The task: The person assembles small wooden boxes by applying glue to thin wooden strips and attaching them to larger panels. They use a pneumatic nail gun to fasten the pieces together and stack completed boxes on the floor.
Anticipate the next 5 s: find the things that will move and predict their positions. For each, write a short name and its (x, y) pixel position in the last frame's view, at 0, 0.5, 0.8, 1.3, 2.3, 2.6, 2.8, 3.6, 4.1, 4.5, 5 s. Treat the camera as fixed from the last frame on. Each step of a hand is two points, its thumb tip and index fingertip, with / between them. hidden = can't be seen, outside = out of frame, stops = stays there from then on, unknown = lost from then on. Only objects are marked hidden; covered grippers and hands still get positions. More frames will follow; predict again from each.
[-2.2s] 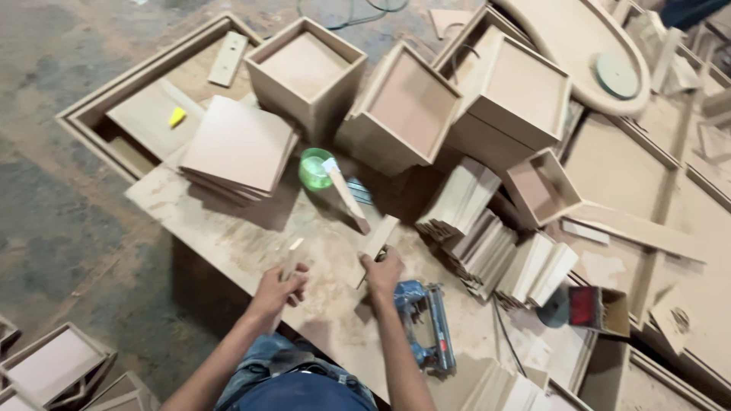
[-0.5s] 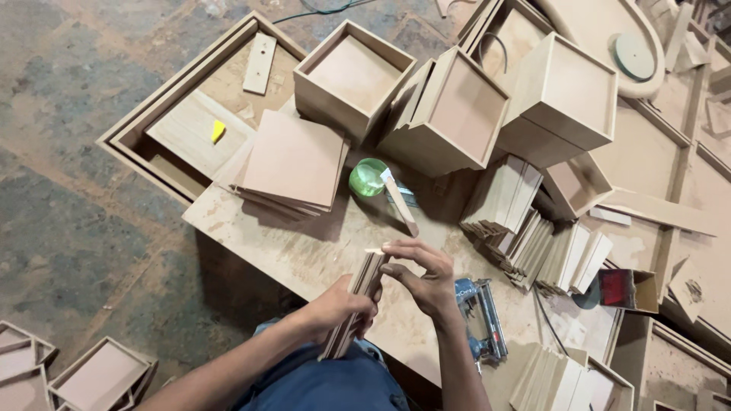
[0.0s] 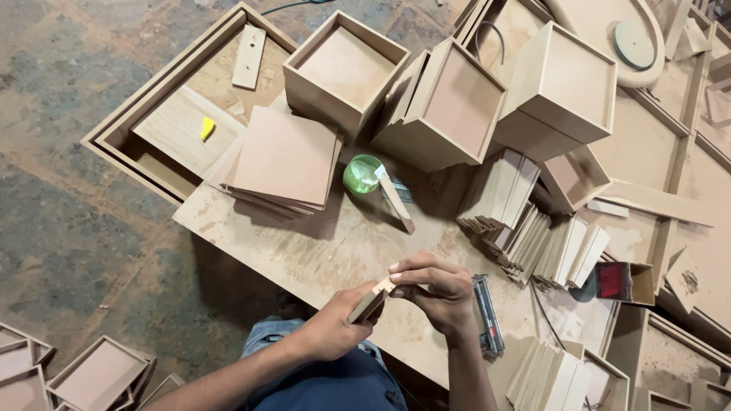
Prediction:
bundle of thin wooden strips: (371, 301) (349, 272) (331, 253) (350, 246) (359, 252) (358, 251) (357, 250) (359, 253) (362, 253) (364, 256) (333, 239)
flat wooden glue spreader stick: (394, 199) (395, 200) (389, 196) (392, 243) (413, 243) (398, 267) (397, 274) (403, 264) (388, 305) (423, 247) (431, 246)
left hand: (369, 324)/(375, 313) (350, 286)/(353, 262) (330, 266)/(332, 249) (347, 259)/(346, 244) (359, 263)/(359, 245) (361, 262)/(360, 243) (360, 261)/(358, 241) (361, 264)/(364, 245) (364, 266)/(364, 244) (363, 266)/(366, 247) (350, 239)/(352, 222)
right hand: (391, 293)/(395, 275) (396, 226)/(413, 208) (391, 218)/(401, 201) (395, 262)/(402, 234) (439, 280)/(430, 254) (434, 298)/(417, 273) (431, 301)/(419, 277) (434, 296)/(428, 270) (422, 320)/(417, 297) (442, 288)/(443, 261) (433, 280)/(439, 254)

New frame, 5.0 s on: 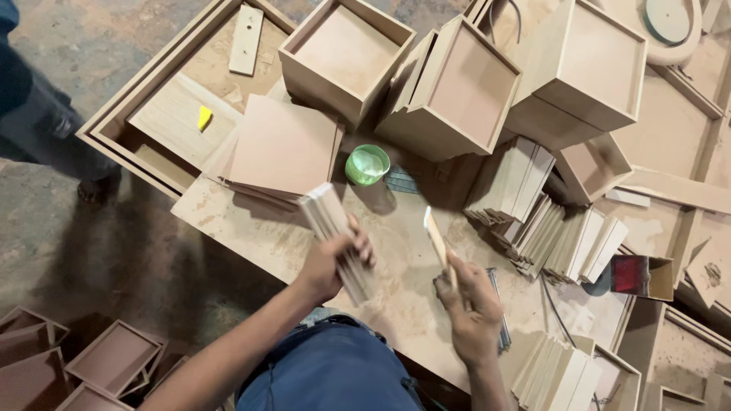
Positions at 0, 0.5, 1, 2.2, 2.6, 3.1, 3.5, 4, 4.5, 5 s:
bundle of thin wooden strips: (337, 242) (334, 241) (331, 239) (321, 238) (339, 254) (317, 216) (332, 214) (335, 240) (318, 227) (320, 226)
flat wooden glue spreader stick: (440, 245) (389, 292) (387, 281) (409, 284) (414, 284) (418, 245) (414, 245) (423, 267) (417, 248) (421, 244)
left hand: (354, 242)/(356, 225) (317, 223)/(325, 215) (310, 221)/(321, 213) (308, 223)/(314, 213) (311, 223)/(316, 214) (309, 212)/(314, 204) (309, 201)/(315, 193) (319, 213)/(324, 206) (310, 208)/(314, 201) (311, 216)/(317, 208)
right hand: (440, 285)/(447, 258) (387, 316)/(391, 295) (386, 304)/(390, 285) (448, 324)/(422, 291) (442, 308)/(427, 283) (427, 290)/(425, 268) (437, 287)/(433, 268) (437, 276)/(433, 258) (431, 290)/(434, 266) (437, 288)/(440, 262)

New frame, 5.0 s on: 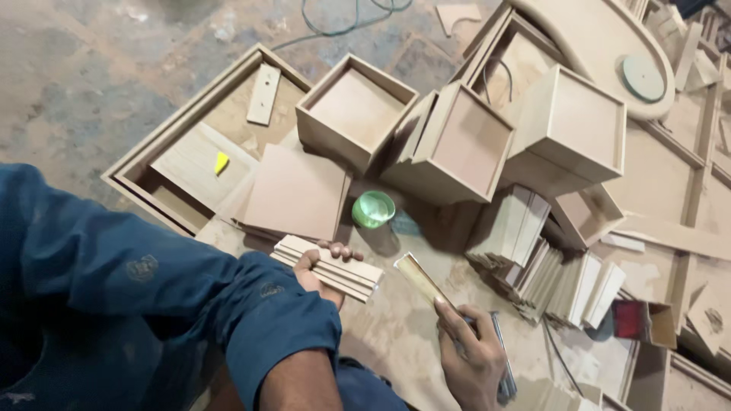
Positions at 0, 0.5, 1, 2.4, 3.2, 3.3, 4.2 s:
flat wooden glue spreader stick: (424, 284) (426, 298) (376, 329) (368, 330) (383, 318) (388, 316) (396, 220)
left hand: (318, 259)/(324, 251) (319, 259)/(323, 253) (315, 263)/(322, 256) (312, 259)/(322, 251) (310, 260)/(319, 252) (309, 261)/(318, 252) (333, 266)/(343, 252)
right hand: (442, 327)/(443, 301) (440, 337)/(443, 315) (382, 361)/(388, 332) (382, 359)/(384, 336) (396, 348)/(398, 328) (400, 345)/(407, 325) (404, 233)/(408, 224)

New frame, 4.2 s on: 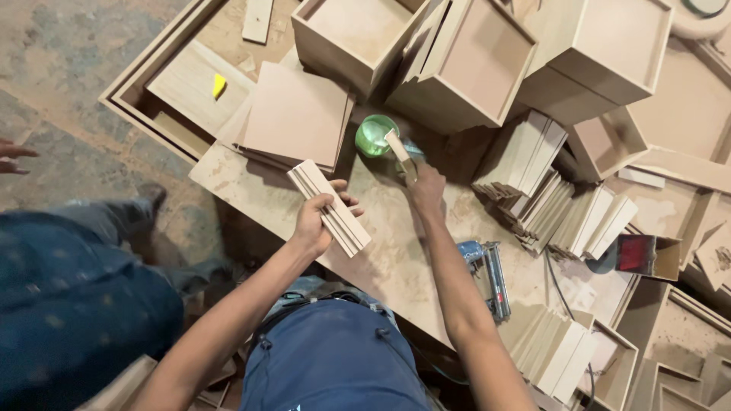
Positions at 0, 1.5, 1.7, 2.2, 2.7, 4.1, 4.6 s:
thin square MDF panel: (296, 115) (296, 115) (296, 115) (283, 103) (289, 98) (408, 235) (410, 237)
left hand: (330, 199)/(342, 185) (294, 196)/(293, 197) (244, 131)/(239, 126) (252, 126)/(244, 112) (250, 118)/(235, 99) (357, 229)/(361, 224) (356, 228)/(361, 222)
right hand: (408, 170)/(413, 160) (363, 201)/(367, 192) (332, 160)/(335, 149) (314, 152)/(319, 140) (318, 153)/(323, 158) (412, 274)/(417, 276) (415, 274)/(420, 277)

